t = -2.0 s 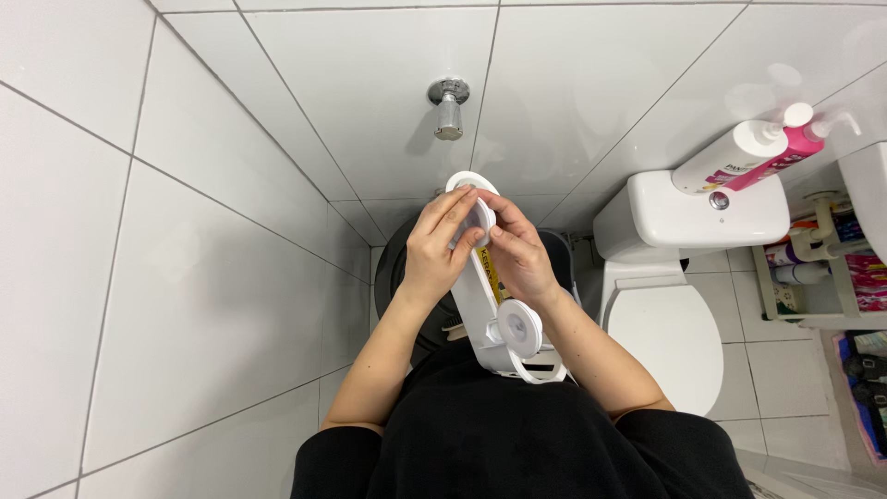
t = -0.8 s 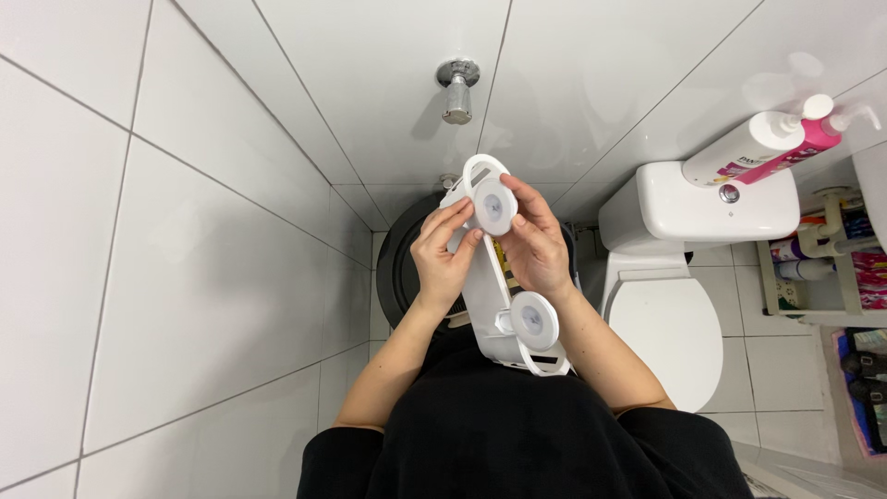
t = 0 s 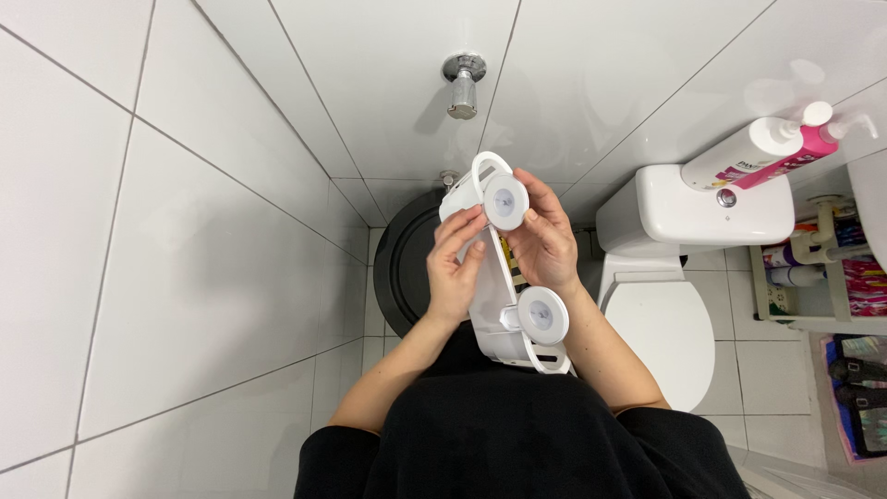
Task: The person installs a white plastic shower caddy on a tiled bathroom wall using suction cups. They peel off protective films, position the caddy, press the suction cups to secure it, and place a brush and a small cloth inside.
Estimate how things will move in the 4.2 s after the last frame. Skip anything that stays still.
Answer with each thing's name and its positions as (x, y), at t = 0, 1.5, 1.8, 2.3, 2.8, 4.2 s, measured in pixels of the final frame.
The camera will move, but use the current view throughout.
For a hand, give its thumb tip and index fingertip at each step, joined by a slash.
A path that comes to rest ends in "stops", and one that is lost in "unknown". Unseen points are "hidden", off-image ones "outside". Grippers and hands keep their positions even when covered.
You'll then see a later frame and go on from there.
left hand: (485, 243)/(486, 219) (488, 226)/(489, 213) (488, 222)/(487, 212) (485, 216)/(473, 190) (482, 208)/(475, 184) (484, 199)/(480, 185)

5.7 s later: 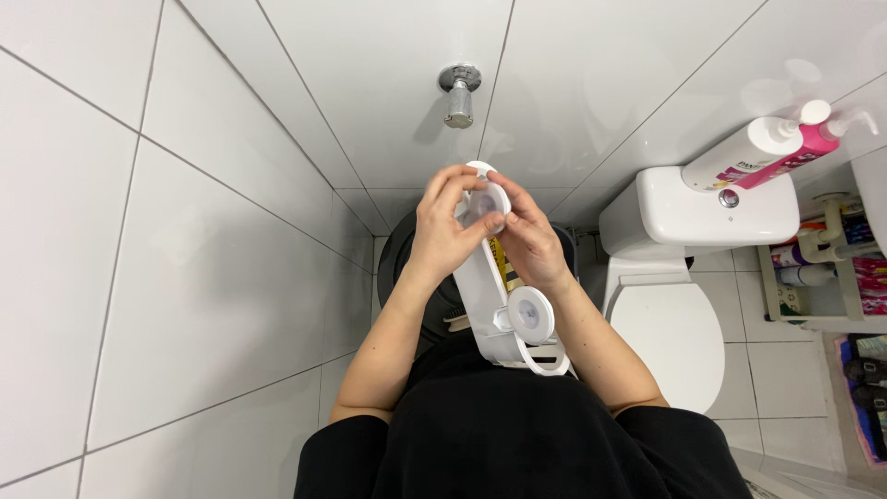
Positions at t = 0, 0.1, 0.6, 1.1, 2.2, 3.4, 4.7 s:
left hand: (502, 216)/(481, 187) (507, 215)/(480, 186) (494, 207)/(480, 205) (497, 202)/(482, 205) (498, 205)/(487, 209) (490, 212)/(482, 212) (469, 211)/(463, 212)
right hand: (509, 214)/(491, 175) (505, 213)/(488, 177) (506, 213)/(490, 181) (503, 214)/(486, 182) (503, 210)/(488, 180) (496, 214)/(482, 185) (475, 206)/(461, 179)

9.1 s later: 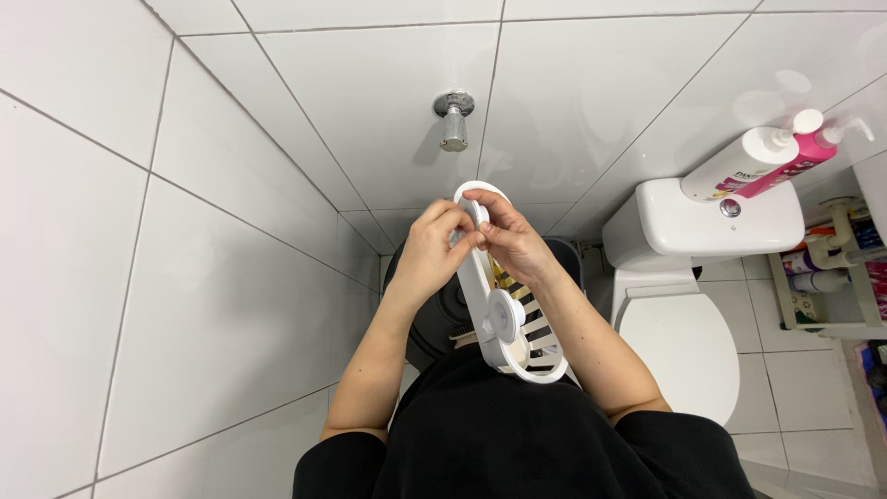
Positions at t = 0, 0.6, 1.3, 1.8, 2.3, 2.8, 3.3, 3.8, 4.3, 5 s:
left hand: (479, 237)/(466, 231) (480, 230)/(472, 233) (472, 228)/(466, 232) (473, 232)/(463, 238) (470, 234)/(463, 239) (459, 230)/(452, 231) (476, 238)/(463, 238) (470, 234)/(465, 235) (470, 234)/(461, 240) (470, 244)/(459, 241)

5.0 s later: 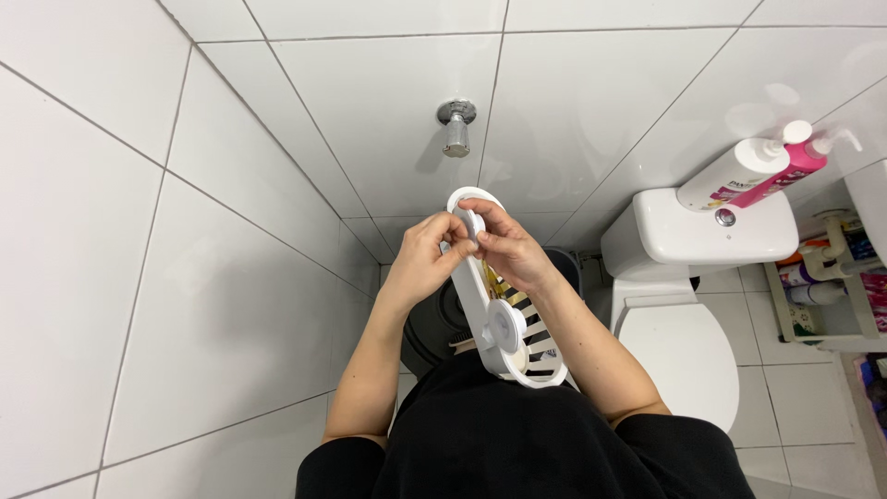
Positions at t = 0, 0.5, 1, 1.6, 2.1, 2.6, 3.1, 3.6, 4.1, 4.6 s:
white plastic shower caddy with suction cups: (500, 291) (501, 293) (503, 295) (503, 298) (503, 299) (502, 300) (500, 301) (495, 304) (488, 305) (502, 319)
clear round protective film: hidden hidden hidden hidden hidden (467, 237) (452, 236) (442, 256) (435, 268) (431, 277)
left hand: (472, 244)/(461, 241) (476, 244)/(465, 243) (470, 241)/(463, 243) (472, 238)/(464, 238) (472, 239)/(464, 242) (467, 237)/(461, 239) (442, 221)/(438, 226) (437, 215)/(434, 218) (431, 210)/(429, 209) (416, 274)/(420, 276)
right hand: (479, 229)/(463, 205) (481, 233)/(466, 209) (484, 235)/(469, 210) (478, 244)/(469, 211) (481, 247)/(470, 211) (482, 243)/(470, 213) (481, 248)/(469, 217) (484, 241)/(472, 216) (483, 243)/(470, 224) (509, 260)/(500, 248)

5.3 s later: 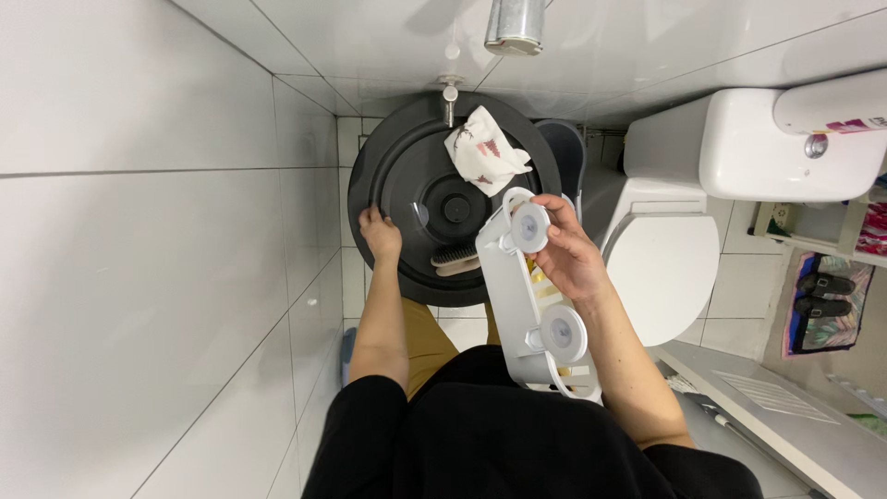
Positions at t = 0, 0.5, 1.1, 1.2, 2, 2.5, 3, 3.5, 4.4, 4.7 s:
white plastic shower caddy with suction cups: (535, 298) (528, 303) (521, 255) (526, 249) (554, 288) (574, 343) (587, 353) stops
left hand: (386, 213)/(374, 199) (436, 259)/(476, 226) (454, 243)/(502, 209) (457, 237)/(511, 205) (482, 243)/(531, 226) (543, 389)/(530, 353) (582, 432)/(568, 377) (572, 422)/(562, 388) (557, 403)/(550, 394) (554, 405)/(555, 397)
right hand: (551, 228)/(539, 202) (546, 249)/(528, 204) (594, 276)/(573, 219) (599, 343)/(586, 277) (578, 393)/(590, 355) (588, 397)/(608, 334) (581, 418)/(597, 325) (572, 413)/(592, 321) (562, 401)/(585, 317) (556, 399)/(574, 315)

